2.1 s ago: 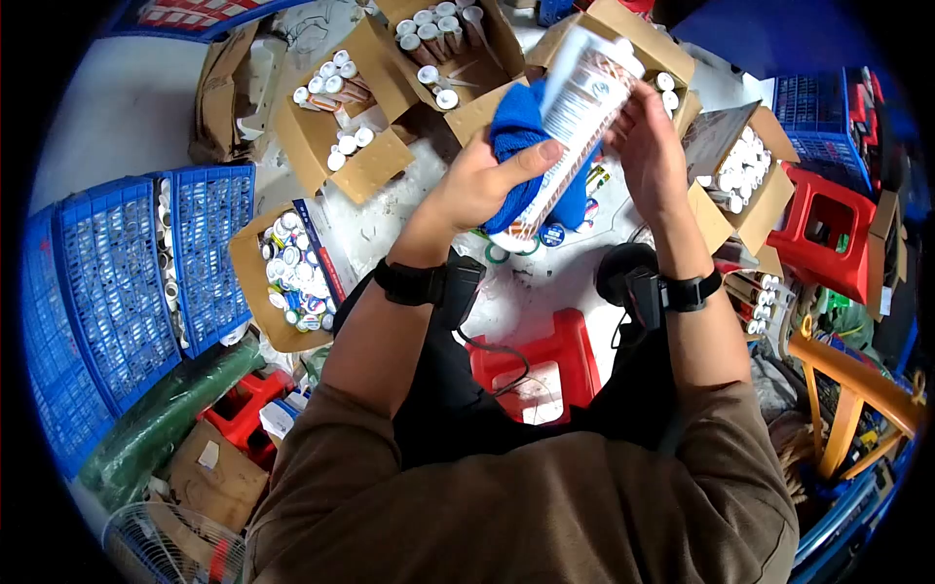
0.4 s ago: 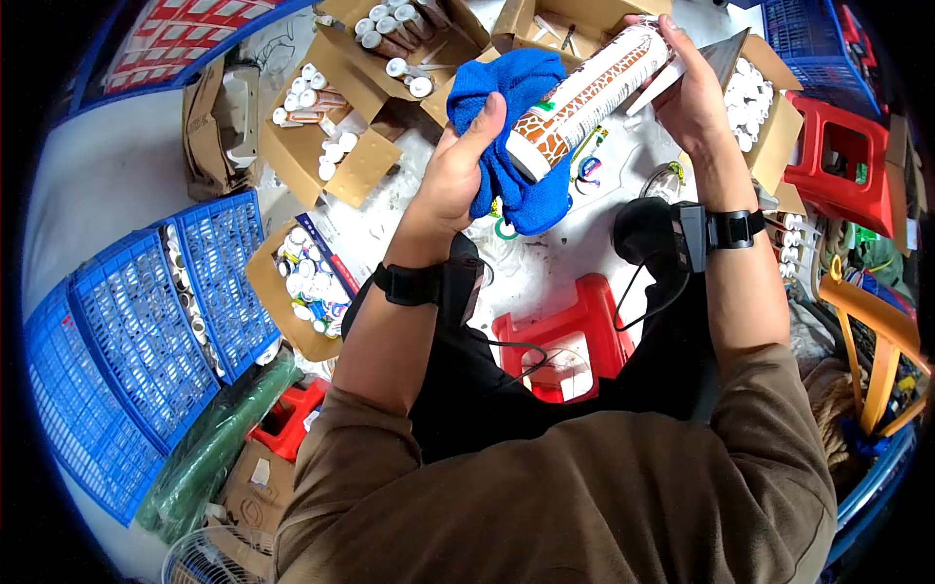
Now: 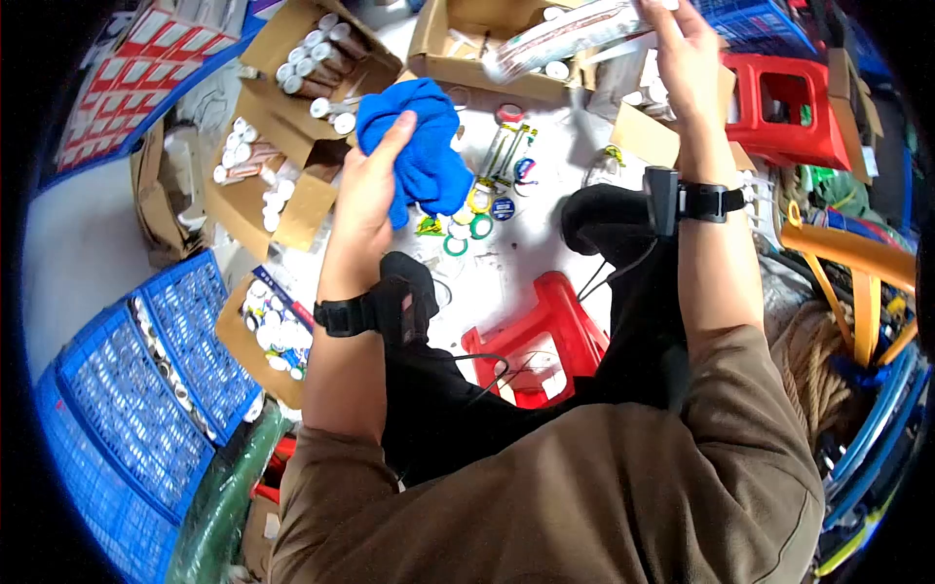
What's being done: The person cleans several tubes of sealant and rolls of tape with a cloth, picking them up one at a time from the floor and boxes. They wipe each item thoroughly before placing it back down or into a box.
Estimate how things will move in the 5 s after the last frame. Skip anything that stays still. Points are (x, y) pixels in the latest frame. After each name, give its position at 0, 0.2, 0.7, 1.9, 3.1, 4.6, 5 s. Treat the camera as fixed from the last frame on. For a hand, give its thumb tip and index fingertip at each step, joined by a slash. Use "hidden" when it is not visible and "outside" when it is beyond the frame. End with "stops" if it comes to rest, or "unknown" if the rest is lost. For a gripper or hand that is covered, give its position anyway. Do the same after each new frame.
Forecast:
blue cloth: (416, 146) (433, 146) (431, 154) (364, 136) (425, 173) (416, 156) (455, 189)
white sealant tube with brown giraffe pattern: (573, 32) (686, 57) (653, 102) hidden hidden hidden hidden
white sealant tube with yellow giraffe pattern: (510, 152) (510, 152) (510, 152) (513, 159) (494, 147) (379, 133) (478, 127)
left hand: (409, 112)/(423, 109) (427, 112)/(437, 105) (430, 129)/(431, 114) (352, 118)/(356, 114) (486, 165)/(496, 133) (387, 140)/(407, 119) (482, 200)/(472, 138)
right hand: (647, 3)/(653, 6) (708, 34)/(731, 37) (663, 91)/(681, 105) (521, 126)/(539, 123) (568, 160)/(522, 62) (450, 146)/(464, 182) (493, 62)/(474, 50)

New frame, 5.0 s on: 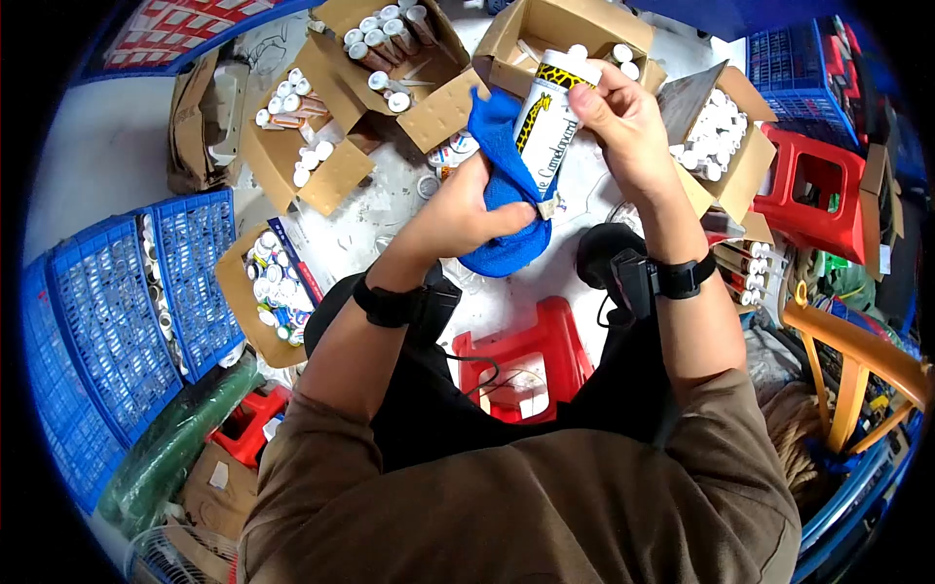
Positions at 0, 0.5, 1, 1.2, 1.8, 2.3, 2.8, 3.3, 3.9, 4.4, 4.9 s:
blue cloth: (504, 190) (493, 194) (482, 186) (486, 198) (497, 186) (486, 157) (461, 135) (434, 164) (420, 143) (380, 156) (338, 205)
white sealant tube with yellow giraffe pattern: (544, 139) (562, 115) (564, 99) (575, 105) (592, 61) (600, 62) (596, 86) (583, 94) hidden hidden hidden
red tape roll with blue and white label: (554, 132) (554, 132) (554, 132) (554, 132) (554, 132) (554, 132) (554, 132) (531, 121) (488, 101) (371, 237) (371, 200)
left hand: (528, 207)/(530, 148) (510, 185)/(522, 148) (452, 133)/(509, 149) (483, 164)/(520, 155) (504, 185)/(509, 172) (494, 153)/(494, 147) (435, 124)/(450, 132) (428, 162)/(421, 136) (412, 151)/(418, 122) (326, 145)/(367, 96) (298, 200)/(334, 134)
right hand: (575, 83)/(557, 68) (606, 49)/(591, 59) (675, 50)/(627, 11) (654, 40)/(621, 34) (682, 36)/(670, 41) (602, 57)/(609, 42) (597, 80)/(591, 73) (534, 139)/(547, 124) (485, 122)/(498, 108) (397, 257)/(352, 199) (377, 238)/(378, 148)

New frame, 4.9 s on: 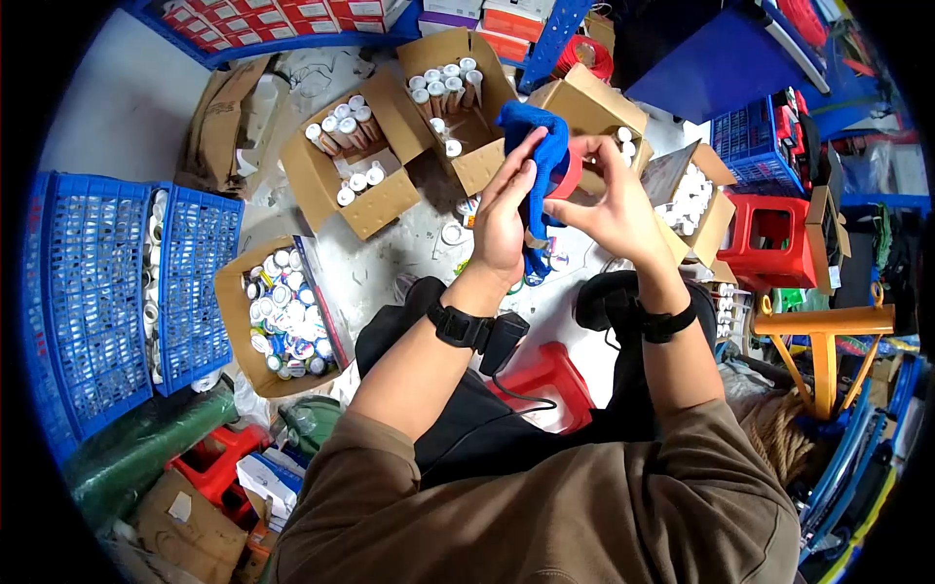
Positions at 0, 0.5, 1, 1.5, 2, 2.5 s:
blue cloth: (538, 168) (503, 190) (464, 216) (381, 189) (402, 172) (420, 170)
red tape roll with blue and white label: (565, 169) (487, 180) (440, 192) (407, 243) hidden hidden
left hand: (519, 152)/(541, 125) (443, 145)/(493, 132) (396, 160)/(452, 147) (370, 187)/(350, 169) (398, 164)/(362, 149) (379, 148)/(406, 131)
right hand: (554, 198)/(571, 142) (516, 198)/(528, 124) (470, 218)/(456, 141) (400, 232)/(406, 232) (455, 223)/(451, 223) (552, 242)/(563, 229)

